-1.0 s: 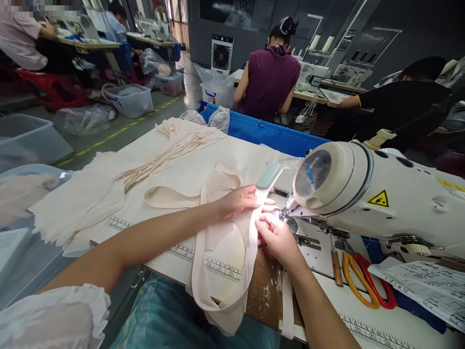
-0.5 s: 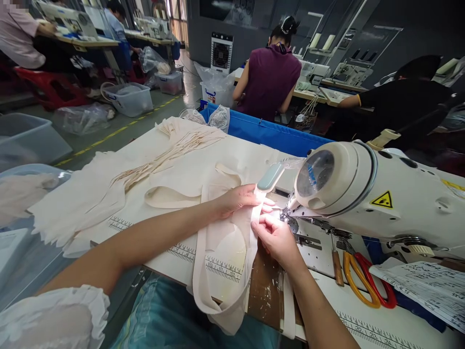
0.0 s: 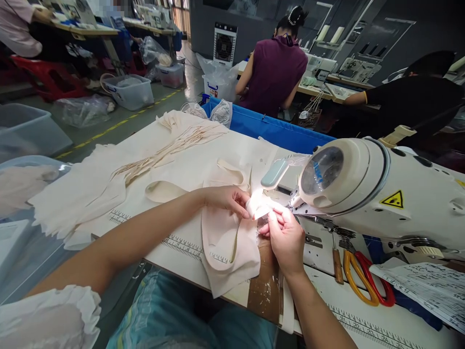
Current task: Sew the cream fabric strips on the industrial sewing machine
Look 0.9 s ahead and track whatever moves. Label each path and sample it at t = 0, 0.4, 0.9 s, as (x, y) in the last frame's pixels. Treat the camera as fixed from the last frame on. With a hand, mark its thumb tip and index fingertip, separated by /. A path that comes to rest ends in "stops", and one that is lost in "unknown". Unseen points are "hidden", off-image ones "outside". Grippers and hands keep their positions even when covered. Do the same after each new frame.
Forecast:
left hand: (251, 221)/(250, 220) (248, 223)/(246, 224) (241, 213)/(230, 209)

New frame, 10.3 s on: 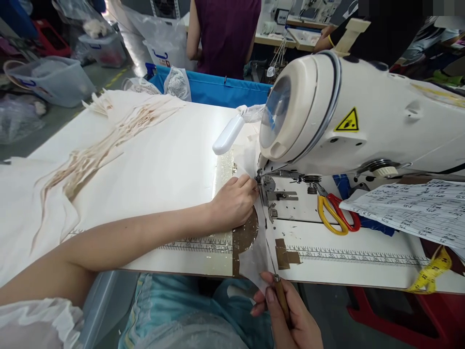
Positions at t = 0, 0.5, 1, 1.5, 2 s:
wooden-handled awl: (278, 285) (282, 285) (285, 286) (282, 264) (280, 241)
sheer white fabric piece: (258, 228) (257, 222) (258, 220) (261, 218) (255, 206)
left hand: (253, 200)/(255, 195) (253, 210)/(257, 194) (254, 215)/(258, 200) (251, 198)/(256, 194) (255, 187)/(253, 189)

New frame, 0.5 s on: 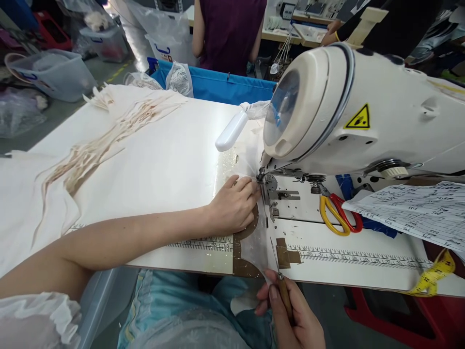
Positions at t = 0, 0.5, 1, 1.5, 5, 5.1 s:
wooden-handled awl: (283, 284) (285, 286) (283, 263) (281, 241) hidden (291, 272)
sheer white fabric piece: (258, 221) (259, 219) (263, 217) (257, 205) (265, 228) (266, 228)
left hand: (255, 208)/(259, 192) (255, 214)/(260, 199) (253, 196)/(257, 193) (256, 186)/(255, 188) (249, 199)/(261, 192) (252, 196)/(261, 192)

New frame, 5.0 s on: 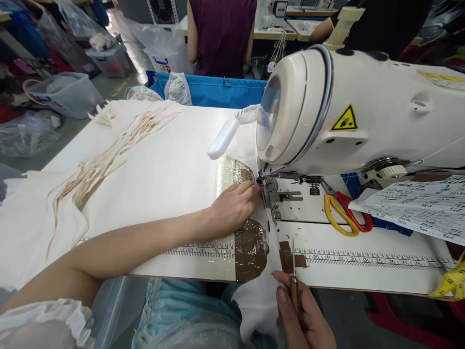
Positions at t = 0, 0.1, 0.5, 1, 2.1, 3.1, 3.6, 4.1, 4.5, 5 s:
wooden-handled awl: hidden (296, 278) (294, 266) (289, 246) (274, 227) (274, 221) (274, 218) stops
sheer white fabric piece: (267, 233) (268, 232) (269, 231) (266, 233) (251, 234) (252, 222) (253, 219) stops
left hand: (249, 203)/(261, 195) (251, 200)/(261, 195) (248, 197)/(261, 199) (251, 198)/(261, 201) (253, 200)/(255, 194) (254, 187)/(256, 193) (257, 187)/(257, 193) (254, 187)/(256, 191) (250, 185)/(256, 190) (250, 186)/(256, 189)

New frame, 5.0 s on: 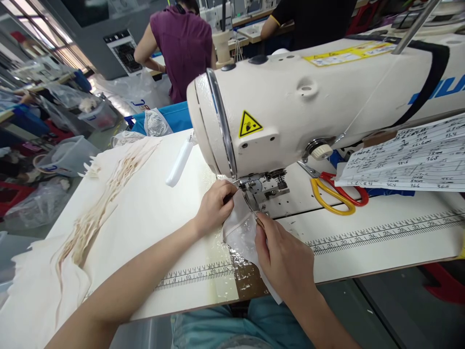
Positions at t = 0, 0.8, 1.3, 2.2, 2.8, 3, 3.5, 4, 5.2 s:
wooden-handled awl: (257, 219) (258, 219) (257, 222) (265, 269) (260, 253) (260, 249) (257, 242) (254, 237) (291, 242)
sheer white fabric piece: (241, 228) (241, 227) (243, 235) (249, 256) (248, 254) (249, 252) (249, 250) (245, 237) (232, 201)
left hand: (232, 196)/(238, 197) (237, 194)/(236, 200) (238, 203)/(245, 206) (239, 222)/(247, 208) (240, 221)/(246, 203) (242, 222)/(246, 202) (244, 226)/(247, 203) (246, 228)/(249, 208) (247, 227)/(247, 209)
right hand: (261, 226)/(258, 215) (262, 224)/(258, 214) (263, 231)/(261, 219) (269, 284)/(265, 263) (263, 266)/(260, 247) (264, 261)/(260, 245) (263, 252)/(258, 239) (259, 245)/(255, 233) (283, 247)/(282, 239)

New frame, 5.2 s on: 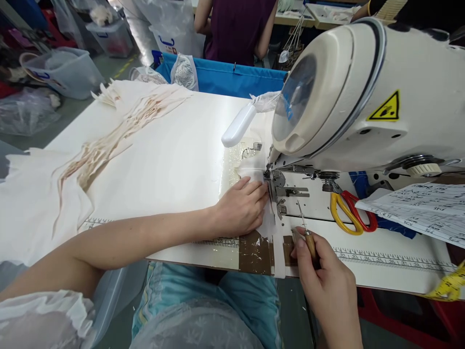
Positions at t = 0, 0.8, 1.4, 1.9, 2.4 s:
wooden-handled awl: (309, 239) (312, 242) (305, 237) (270, 222) (268, 200)
sheer white fabric piece: (256, 184) (252, 174) (251, 165) (251, 162) (251, 161)
left hand: (265, 212)/(267, 196) (264, 221)/(268, 203) (265, 209)/(266, 193) (261, 200)/(261, 195) (259, 197)/(263, 187)
right hand: (302, 241)/(296, 234) (302, 242)/(298, 236) (298, 245)/(300, 230) (264, 219)/(261, 215) (261, 213)/(262, 206)

